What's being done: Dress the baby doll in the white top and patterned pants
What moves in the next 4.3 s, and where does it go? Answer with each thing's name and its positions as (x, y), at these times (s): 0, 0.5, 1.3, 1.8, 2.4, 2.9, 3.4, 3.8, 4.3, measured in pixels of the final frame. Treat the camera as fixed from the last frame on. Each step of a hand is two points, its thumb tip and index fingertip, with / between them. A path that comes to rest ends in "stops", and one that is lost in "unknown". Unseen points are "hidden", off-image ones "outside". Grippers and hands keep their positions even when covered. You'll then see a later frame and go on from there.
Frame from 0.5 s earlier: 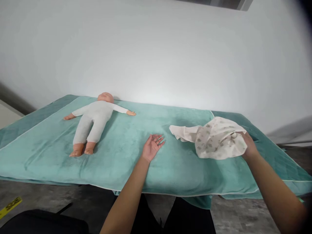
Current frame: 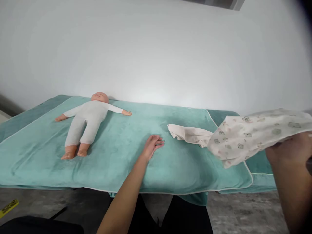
white baby top: (190, 135) (189, 134) hidden hidden hidden (174, 151) (153, 131) (150, 120) (152, 123)
left hand: (160, 136)/(159, 137) (172, 127)/(171, 130) (162, 85)/(158, 92) (148, 88)/(150, 91) (148, 108)/(151, 107) (127, 110)/(134, 108) (133, 118)/(129, 118) (136, 118)/(133, 117) unknown

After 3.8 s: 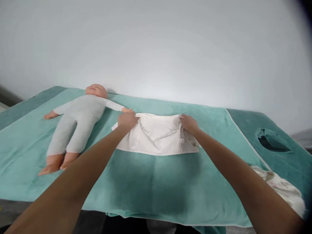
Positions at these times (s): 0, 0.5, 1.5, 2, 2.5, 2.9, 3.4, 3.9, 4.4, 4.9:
white baby top: (158, 135) (158, 131) (163, 134) (162, 135) (163, 136) (162, 141) (156, 142) (158, 141) (160, 140) (161, 140)
right hand: (182, 118)/(181, 119) (200, 126)/(197, 127) (209, 124)/(210, 127) (213, 131)/(214, 128) (196, 150)/(196, 146) (196, 156)/(192, 152) (184, 161)/(179, 154) (137, 137)/(137, 130) (142, 135)/(142, 127) (145, 130)/(148, 120)

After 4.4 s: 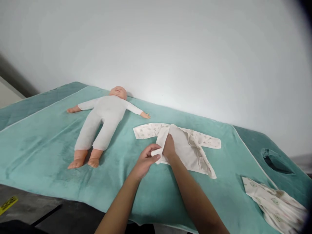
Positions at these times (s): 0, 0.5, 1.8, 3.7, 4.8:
white baby top: (180, 147) (179, 146) (172, 144) (179, 146) (175, 145)
left hand: (159, 155)/(159, 148) (142, 135)/(140, 134) (146, 145)/(145, 141) (151, 150)/(150, 152) (153, 150)/(151, 142)
right hand: (158, 140)/(158, 132) (161, 135)/(164, 126) (191, 142)/(188, 136) unknown

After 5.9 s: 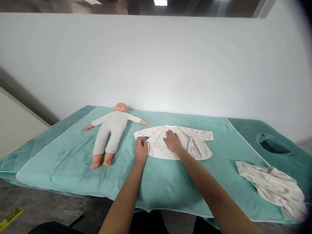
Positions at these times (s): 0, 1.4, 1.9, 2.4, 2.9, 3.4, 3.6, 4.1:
baby doll: (114, 123) hidden (116, 128) (136, 127) (179, 140) (178, 142) stops
white baby top: (173, 142) (175, 145) (175, 145) (175, 145) (175, 145) (175, 145) (175, 145) (155, 146)

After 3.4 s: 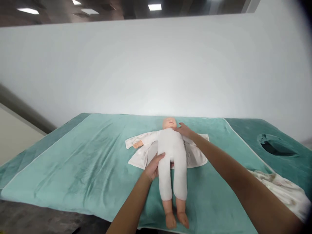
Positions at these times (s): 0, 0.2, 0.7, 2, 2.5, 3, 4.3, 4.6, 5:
baby doll: (172, 148) (170, 150) (169, 148) (171, 150) (170, 149) (169, 148) (163, 146) stops
white baby top: (151, 151) (151, 151) (147, 153) (151, 154) (152, 153) (154, 153) (183, 152) stops
left hand: (165, 153)/(167, 151) (156, 146)/(156, 143) (156, 150)/(159, 146) (136, 141)/(135, 138) (146, 142)/(146, 138) (146, 141)/(146, 138) (158, 144)/(153, 140) (159, 148)/(158, 145) (167, 145)/(168, 142)
right hand: (173, 129)/(177, 124) (174, 130)/(175, 122) (147, 141)/(149, 139) (152, 139)/(154, 138) unknown

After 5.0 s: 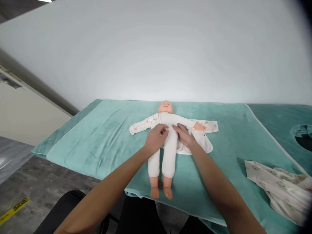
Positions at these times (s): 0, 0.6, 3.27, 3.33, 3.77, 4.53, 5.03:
baby doll: (166, 131) (165, 129) (165, 133) (165, 133) (165, 133) (160, 135) (161, 138)
white baby top: (186, 140) (189, 137) (178, 126) (178, 126) (175, 127) (163, 130) (162, 131)
left hand: (166, 131)/(168, 128) (159, 111)/(159, 113) unknown
right hand: (173, 126)/(172, 125) (174, 126)/(171, 122) (164, 139)/(158, 126) (163, 139)/(157, 128) (160, 144)/(152, 139) (178, 149)/(179, 139) (180, 147)/(178, 141)

